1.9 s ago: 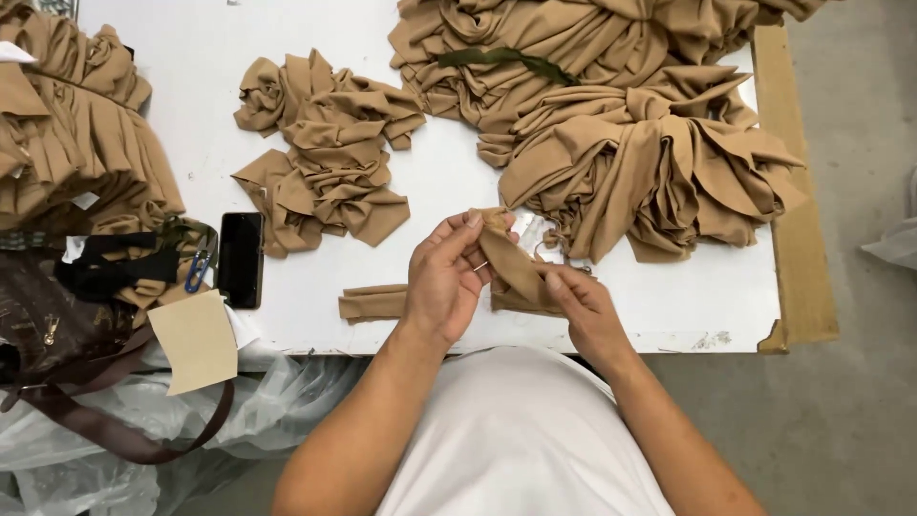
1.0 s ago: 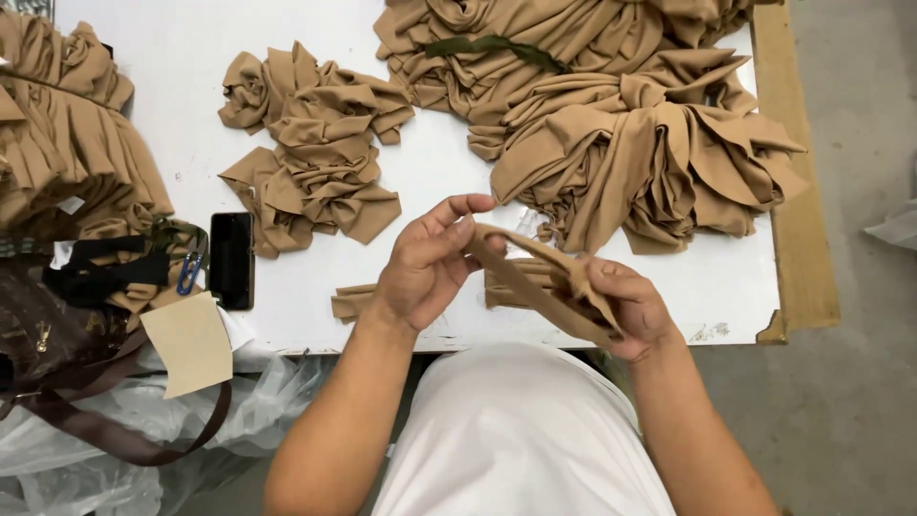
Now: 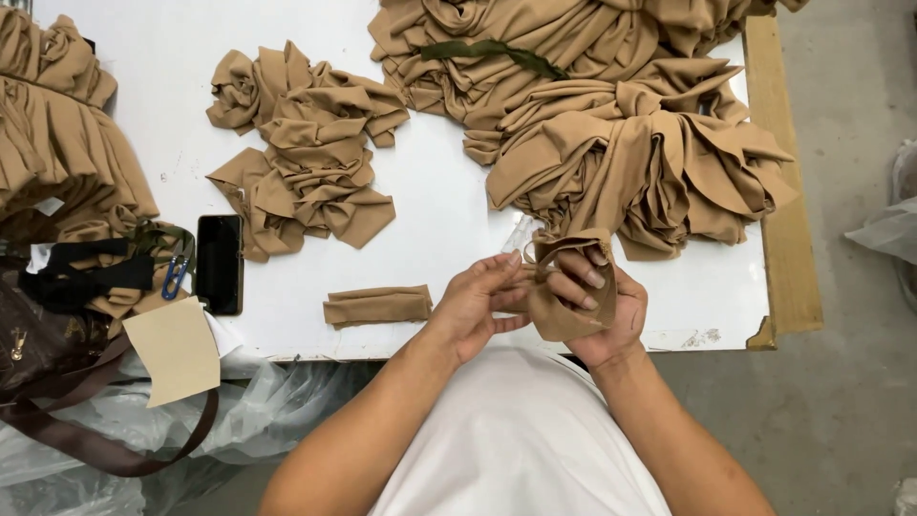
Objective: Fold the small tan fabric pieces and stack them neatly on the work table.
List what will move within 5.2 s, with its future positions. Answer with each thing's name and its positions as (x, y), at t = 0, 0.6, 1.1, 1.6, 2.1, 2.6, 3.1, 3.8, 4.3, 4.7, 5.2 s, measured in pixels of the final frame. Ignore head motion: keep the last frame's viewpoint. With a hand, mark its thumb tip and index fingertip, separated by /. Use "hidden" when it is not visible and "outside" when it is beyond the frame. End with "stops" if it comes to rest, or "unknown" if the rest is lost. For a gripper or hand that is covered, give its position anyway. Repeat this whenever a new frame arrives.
small tan fabric band: (570, 287) (555, 269) (561, 312) (503, 351) (399, 343) (377, 343) (377, 345) (529, 323) (509, 328) stops
left hand: (519, 253)/(516, 261) (496, 248)/(494, 242) (489, 307)/(494, 284) (446, 342)/(460, 315) (361, 347)/(354, 326) (341, 338)/(337, 325) (344, 341)/(338, 325) (488, 316)/(480, 290) unknown
right hand: (604, 256)/(606, 261) (615, 255)/(607, 270) (665, 267)/(650, 306) (579, 339)/(572, 349) (454, 355)/(455, 343) (436, 342)/(436, 328) (437, 346)/(446, 342) (592, 322)/(620, 311) (615, 327)/(616, 320) (619, 311)/(612, 307) (615, 313)/(610, 309)

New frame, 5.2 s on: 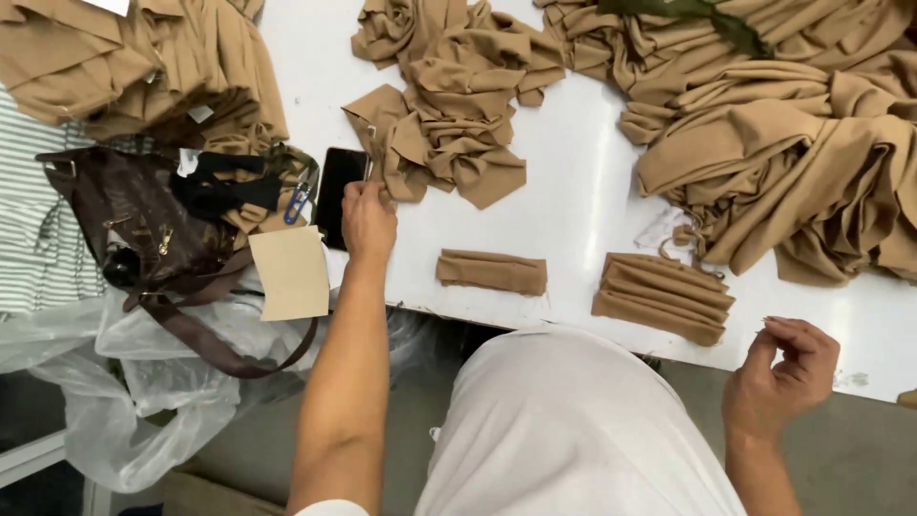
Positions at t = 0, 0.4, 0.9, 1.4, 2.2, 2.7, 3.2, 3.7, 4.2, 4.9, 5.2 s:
small tan fabric band: (401, 178) (338, 161) (507, 266) (558, 267) (614, 278) (611, 275) (577, 270) (579, 275) (614, 270) (582, 270) (626, 275)
left hand: (387, 202)/(380, 188) (301, 129)/(296, 126) (458, 204)/(475, 177) (489, 219)/(513, 211) (529, 237)/(539, 249) (553, 306)/(542, 266) (521, 231)/(518, 234) (502, 235)/(501, 233) (526, 241)/(521, 243) (527, 244)/(518, 245) (551, 275)/(548, 273)
right hand: (773, 329)/(773, 325) (749, 311)/(747, 309) (540, 313)/(542, 254) (659, 277)/(631, 269) (708, 268)/(689, 256) (694, 288)/(694, 278) (658, 275)/(618, 274) (683, 275)/(633, 254) (682, 308)/(726, 246) (627, 295)/(643, 269) (707, 281)/(706, 269)

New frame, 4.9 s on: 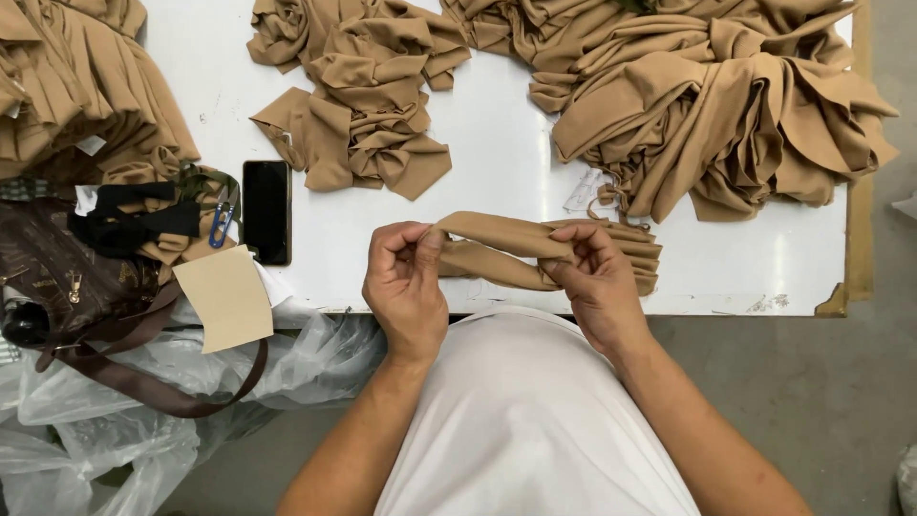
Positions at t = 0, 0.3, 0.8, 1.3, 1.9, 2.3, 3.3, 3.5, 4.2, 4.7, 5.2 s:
small tan fabric band: (499, 247) (539, 244) (538, 287) (524, 299) (540, 301) (549, 302) (434, 262) (431, 255) (442, 278) (578, 279) (595, 286)
left hand: (433, 230)/(426, 232) (463, 256)/(458, 255) (466, 287)/(475, 305) (447, 257)/(452, 275) (497, 295)/(494, 283) (508, 295)/(505, 280) (387, 260)/(377, 256) (381, 257)/(371, 250) (392, 285)/(382, 273) (519, 277)/(517, 266) (552, 284)/(546, 256)
right hand: (548, 264)/(558, 236) (614, 237)/(609, 226) (623, 279)/(599, 264) (621, 310)/(587, 320) (586, 313)/(591, 313) (597, 307)/(608, 297) (480, 261)/(488, 252) (478, 254)/(483, 241) (488, 280)/(492, 262) (631, 291)/(639, 279) (643, 298)/(665, 273)

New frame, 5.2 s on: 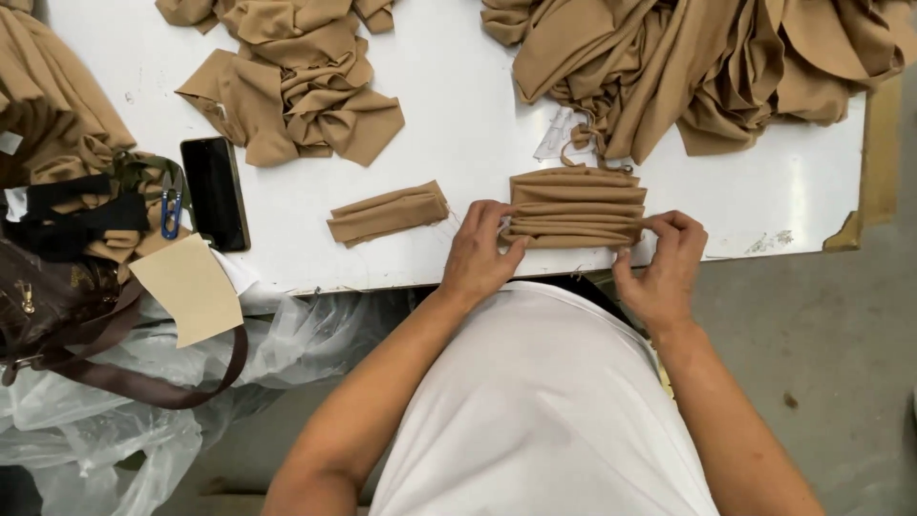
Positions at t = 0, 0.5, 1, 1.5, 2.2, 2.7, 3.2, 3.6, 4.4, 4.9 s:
small tan fabric band: (573, 241) (581, 240) (536, 229) stops
small tan fabric band: (264, 122) (264, 122) (264, 122) (264, 122) (269, 165) (376, 189) (449, 180) (466, 202) (399, 241) (395, 239)
left hand: (522, 245)/(513, 214) (519, 251)/(518, 233) (552, 224)/(552, 175) (340, 176)/(329, 162) (171, 126)/(187, 132) (289, 159)/(316, 149) (380, 173)/(437, 190) (435, 206)/(458, 213) (312, 231)/(316, 243) (359, 254)/(349, 247)
right hand: (622, 251)/(643, 222) (645, 244)/(657, 238) (579, 220)/(587, 171) (597, 224)/(615, 192) (484, 229)/(478, 209) (404, 171)/(395, 164) (505, 132)/(476, 136) (497, 162)/(478, 170) (474, 216)/(482, 231) (442, 243)/(447, 225)

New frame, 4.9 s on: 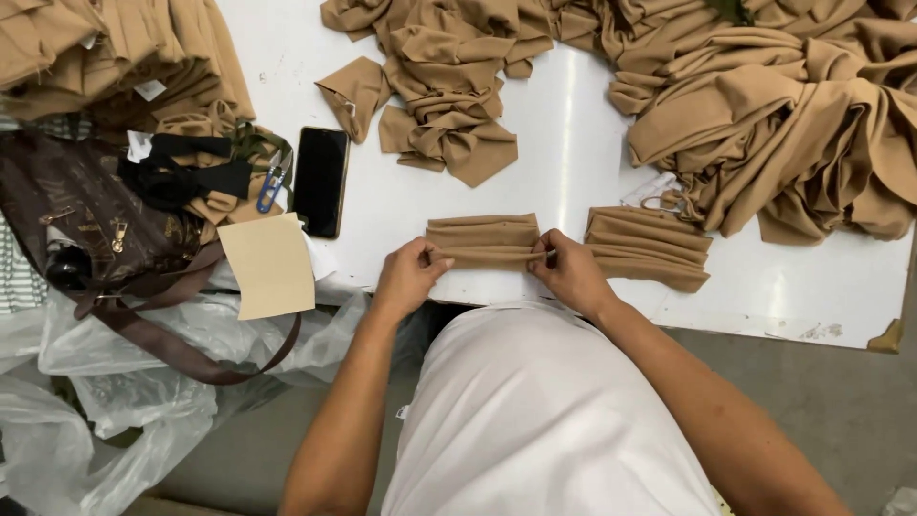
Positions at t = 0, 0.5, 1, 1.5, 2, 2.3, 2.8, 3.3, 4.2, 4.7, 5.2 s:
small tan fabric band: (352, 95) (352, 95) (352, 95) (355, 80) (699, 239) (779, 266) (813, 261) (837, 294) outside outside outside
left hand: (450, 264)/(437, 255) (449, 263)/(428, 240) (457, 229)/(441, 188) (344, 85)/(337, 84) (723, 97)/(749, 135) (808, 211)/(811, 169) (785, 204)/(807, 178) (846, 255)/(872, 230) (863, 295)/(878, 284) outside outside
right hand: (531, 270)/(537, 254) (533, 266)/(545, 237) (510, 257)/(506, 215) (654, 266)/(663, 237) (733, 257)/(767, 190) (846, 266)/(831, 255) (842, 304)/(875, 277) (854, 304)/(861, 259) outside outside/(916, 267) (915, 353)/outside

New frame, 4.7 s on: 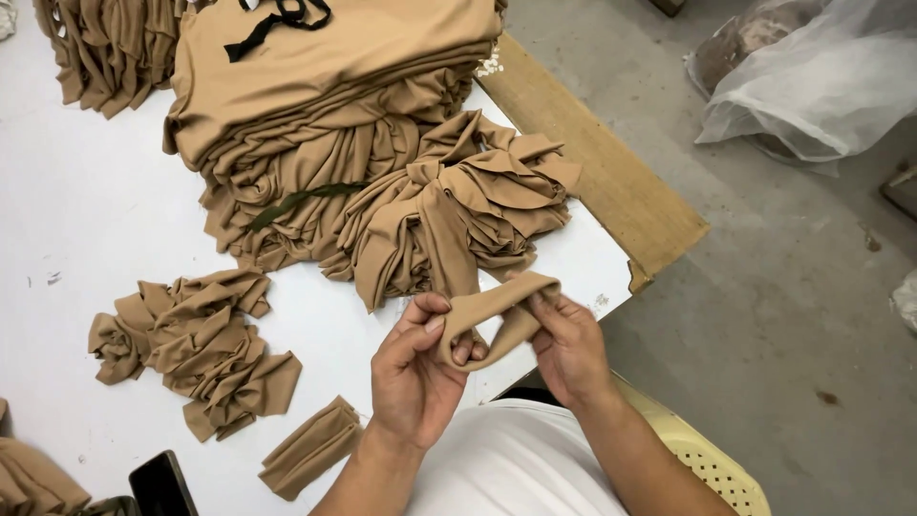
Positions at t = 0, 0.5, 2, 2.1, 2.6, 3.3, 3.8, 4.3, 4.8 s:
small tan fabric band: (496, 318) (500, 307) (447, 397) (445, 398) (332, 472) (307, 478) (279, 487) stops
left hand: (440, 328)/(442, 312) (432, 312)/(424, 269) (410, 415)/(415, 418) (406, 417)/(408, 419) (304, 484)/(308, 486) (287, 494)/(275, 499) (264, 466)/(246, 448) (284, 467)/(265, 442) (275, 476)/(234, 464)
right hand: (533, 295)/(519, 272) (552, 334)/(548, 299) (492, 371)/(497, 355) (488, 373)/(494, 357) (386, 442)/(383, 427) (356, 431)/(350, 411) (320, 442)/(295, 420) (341, 445)/(317, 411) (346, 446)/(315, 401)

